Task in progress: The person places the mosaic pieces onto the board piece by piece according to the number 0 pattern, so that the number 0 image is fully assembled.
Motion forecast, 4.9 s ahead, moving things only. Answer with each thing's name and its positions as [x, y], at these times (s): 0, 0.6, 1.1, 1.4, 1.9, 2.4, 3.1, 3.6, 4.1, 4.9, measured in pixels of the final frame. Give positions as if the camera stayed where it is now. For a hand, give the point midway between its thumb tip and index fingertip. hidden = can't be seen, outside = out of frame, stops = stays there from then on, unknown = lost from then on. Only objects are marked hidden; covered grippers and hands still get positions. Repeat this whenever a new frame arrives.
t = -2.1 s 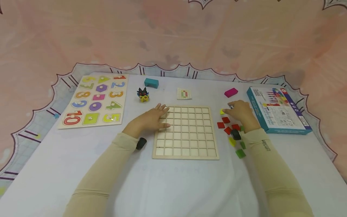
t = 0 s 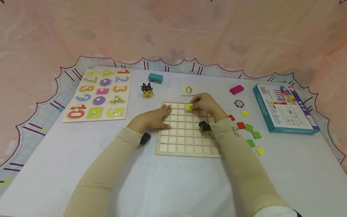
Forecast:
yellow quarter-circle tile: [189, 107] [182, 111] stops
yellow quarter-circle tile: [245, 113] [245, 113] [245, 113] [245, 113] [245, 113] [245, 112] [238, 112] [212, 112] [197, 111] [195, 112]
right hand: [187, 106] [180, 109] [181, 109] [201, 108] [235, 108] [239, 112] [233, 111] [208, 111] [194, 110] [196, 110]

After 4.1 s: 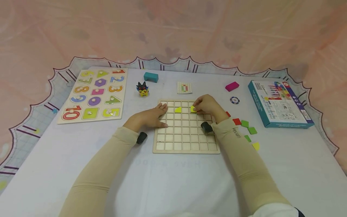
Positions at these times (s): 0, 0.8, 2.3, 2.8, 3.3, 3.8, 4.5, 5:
red square tile: [228, 114] hidden [226, 114] [226, 114] [208, 110] [188, 109] [185, 110] [185, 110]
right hand: [190, 108] [192, 108] [221, 115] [223, 112] [205, 108] [185, 107] [181, 108] [188, 106]

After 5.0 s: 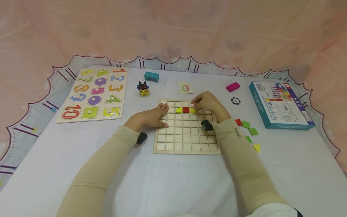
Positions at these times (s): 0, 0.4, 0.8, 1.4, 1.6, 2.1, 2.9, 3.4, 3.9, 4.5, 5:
red square tile: [222, 120] [222, 120] [222, 120] [222, 120] [222, 119] [220, 117] [196, 115] stops
right hand: [189, 106] [210, 111] [216, 117] [216, 119] [217, 119] [217, 116] [192, 113] [190, 114] [193, 114] [224, 116] [232, 119]

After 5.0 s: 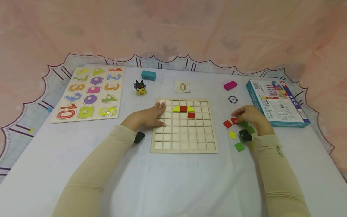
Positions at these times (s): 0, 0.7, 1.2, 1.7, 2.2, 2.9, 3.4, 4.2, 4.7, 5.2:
red square tile: [235, 121] [234, 120] [232, 120] [220, 115] [199, 119] [192, 122] stops
right hand: [229, 118] [228, 120] [229, 118] [217, 113] [196, 116] [188, 120] [194, 118] [221, 121] [220, 125] [221, 124]

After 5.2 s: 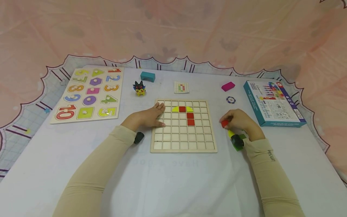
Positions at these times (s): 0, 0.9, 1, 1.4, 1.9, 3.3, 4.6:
red square tile: [224, 123] [204, 123] [200, 125] [192, 129] stops
yellow quarter-circle tile: [252, 144] [252, 144] [252, 144] [252, 144] [252, 144] [252, 144] [243, 138]
right hand: [219, 124] [201, 122] [197, 123] [189, 126] [187, 127] [242, 138] [239, 137]

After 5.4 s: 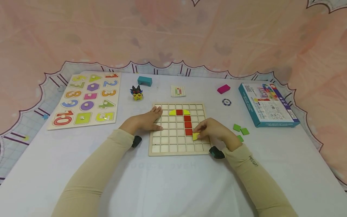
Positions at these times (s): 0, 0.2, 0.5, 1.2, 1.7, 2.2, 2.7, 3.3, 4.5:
yellow quarter-circle tile: [196, 136] [192, 138] [190, 139] stops
green square tile: [240, 138] [240, 138] [240, 138] [240, 138] [240, 138] [240, 138] [240, 138] [238, 138] [185, 138]
right hand: [192, 135] [190, 136] [187, 138] [185, 138] [199, 131] [225, 131] [232, 137] [231, 138] [182, 135]

